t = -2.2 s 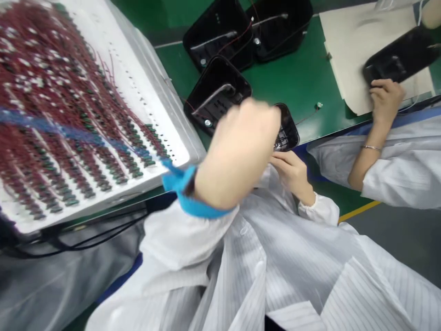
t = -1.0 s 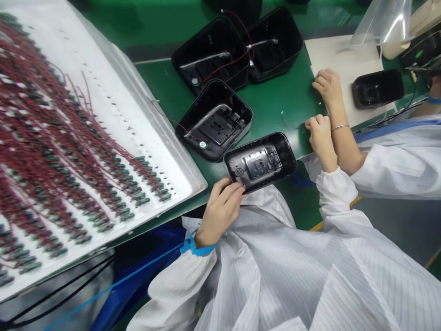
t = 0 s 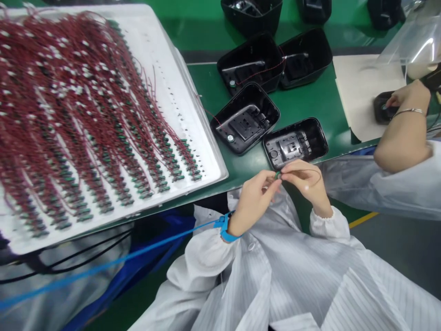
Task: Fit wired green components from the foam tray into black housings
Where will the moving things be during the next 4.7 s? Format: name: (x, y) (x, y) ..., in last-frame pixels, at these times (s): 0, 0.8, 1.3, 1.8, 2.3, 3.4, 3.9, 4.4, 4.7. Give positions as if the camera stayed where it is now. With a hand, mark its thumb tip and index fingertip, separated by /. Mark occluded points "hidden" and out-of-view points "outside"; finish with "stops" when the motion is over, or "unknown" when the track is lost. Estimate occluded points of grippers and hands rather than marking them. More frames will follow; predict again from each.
black plastic housing: (296, 143) (298, 143) (298, 143) (298, 142) (296, 142) (293, 141) (307, 138) (324, 105) (321, 107)
green component with red wire: (278, 176) (271, 154) (270, 155) (269, 154) (269, 153) (277, 148) (293, 145) (303, 113) (300, 117)
left hand: (279, 181)/(277, 181) (270, 169)/(271, 162) (273, 171)/(276, 157) (276, 174)/(276, 157) (281, 177)/(277, 155) (275, 176)/(270, 155) (291, 172)/(290, 146) (278, 168)/(276, 149) (302, 146)/(299, 133)
right hand: (280, 175)/(281, 174) (278, 150)/(274, 154) (278, 149)/(278, 154) (281, 156)/(276, 155) (295, 146)/(289, 136) (312, 142)/(304, 142) (334, 137)/(326, 129) (348, 113)/(338, 104) (345, 108)/(335, 103)

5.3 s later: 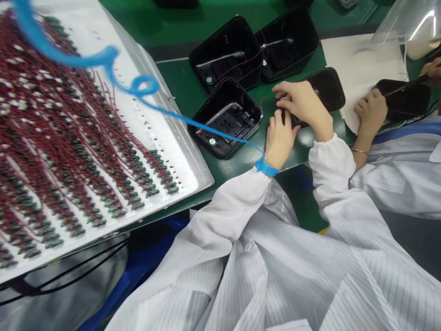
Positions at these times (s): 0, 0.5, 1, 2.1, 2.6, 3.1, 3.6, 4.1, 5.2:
black plastic housing: (314, 97) (312, 96) (313, 97) (315, 97) (317, 101) (319, 103) (319, 102) (320, 100) (403, 88)
green component with red wire: (290, 111) (289, 111) hidden (289, 101) hidden hidden hidden hidden hidden
left hand: (295, 127)/(287, 111) (296, 132)/(290, 113) (307, 125)/(291, 109) (291, 106)/(290, 113) (294, 107)/(295, 111) (297, 111)/(300, 116) (297, 116)/(298, 122) (303, 120)/(297, 114) (84, 195)/(78, 173)
right hand: (276, 106)/(272, 100) (287, 98)/(288, 94) (285, 103)/(292, 100) (295, 106)/(291, 108) (317, 109)/(315, 102) (316, 120)/(310, 122) (315, 123)/(309, 122) (305, 127)/(304, 122) (92, 11)/(90, 7)

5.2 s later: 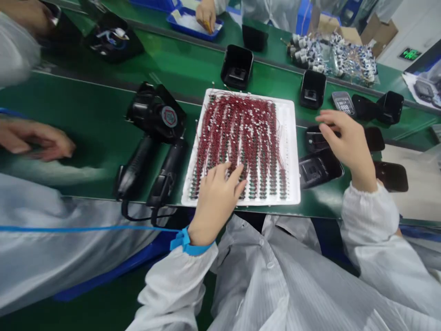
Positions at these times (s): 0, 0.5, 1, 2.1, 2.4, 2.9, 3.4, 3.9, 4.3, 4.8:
black plastic housing: (236, 67) (238, 48) (240, 32) (351, 196) (353, 193) (353, 193) (353, 193) (353, 193) (352, 190) (351, 188)
green component with red wire: hidden hidden hidden (197, 173) (220, 224) (331, 221) (333, 214) (332, 204) (331, 197) (329, 197)
left hand: (241, 178)/(241, 165) (229, 179)/(238, 171) (230, 183)/(240, 171) (218, 173)/(224, 164) (278, 202)/(276, 185) (326, 224)/(341, 209) (326, 214)/(338, 204) (326, 205)/(332, 195) (322, 207)/(330, 199) (326, 208)/(329, 199)

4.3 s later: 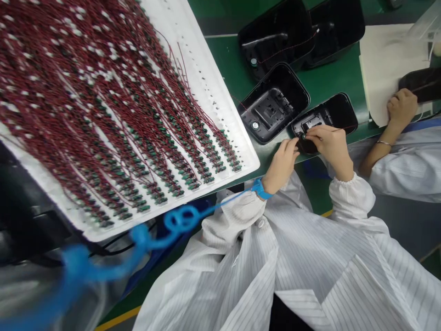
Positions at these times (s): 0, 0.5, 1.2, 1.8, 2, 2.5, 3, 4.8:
black plastic housing: (325, 120) (324, 119) (324, 122) (326, 119) (333, 116) (349, 86) (360, 89) hidden
green component with red wire: (303, 137) (301, 137) (300, 135) (297, 136) (304, 129) (322, 92) hidden hidden
black plastic housing: outside outside outside outside outside outside outside (324, 140)
left hand: (295, 152)/(302, 140) (299, 152)/(302, 139) (304, 155)/(302, 134) (300, 155)/(297, 135) (306, 148)/(303, 128) (316, 145)/(319, 122) (119, 171)/(106, 150) unknown
right hand: (307, 134)/(303, 138) (303, 133)/(302, 139) (348, 145)/(347, 138) (327, 146)/(324, 137) (324, 142)/(325, 135) (339, 106)/(339, 104) (316, 111)/(309, 99) (305, 192)/(306, 192)

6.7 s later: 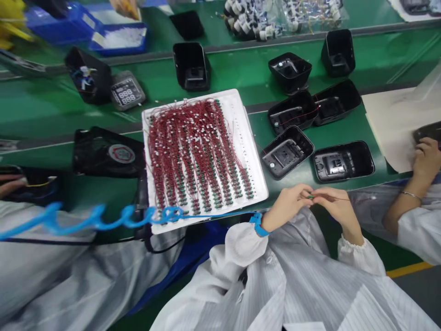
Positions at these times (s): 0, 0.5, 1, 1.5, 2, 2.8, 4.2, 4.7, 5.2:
black plastic housing: (343, 162) (343, 162) (344, 159) (344, 157) (342, 158) (347, 149) (351, 130) stops
green component with red wire: (311, 196) (324, 181) (323, 172) (322, 165) (321, 166) (324, 157) hidden hidden hidden
black plastic housing: (192, 65) (192, 65) (192, 65) hidden hidden hidden hidden hidden (132, 10)
left hand: (309, 202)/(313, 193) (318, 183)/(323, 179) (317, 182)/(322, 171) (326, 182)/(322, 165) (323, 183)/(322, 164) (325, 174)/(323, 156) unknown
right hand: (314, 196)/(312, 197) (327, 182)/(322, 181) unknown

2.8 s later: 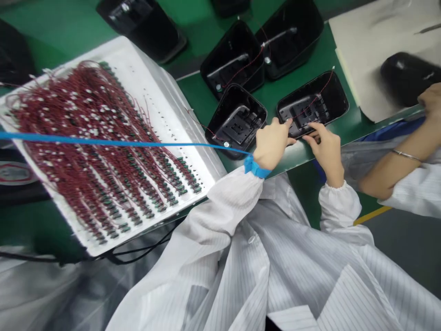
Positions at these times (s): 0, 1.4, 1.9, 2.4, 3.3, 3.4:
black plastic housing: (313, 105) (306, 75) (306, 75) (306, 75) hidden hidden
black plastic housing: hidden hidden hidden hidden (292, 116) (306, 123)
right hand: (304, 136)/(305, 126) (285, 140)/(290, 143) (285, 141)/(289, 145) (285, 137)/(285, 135) unknown

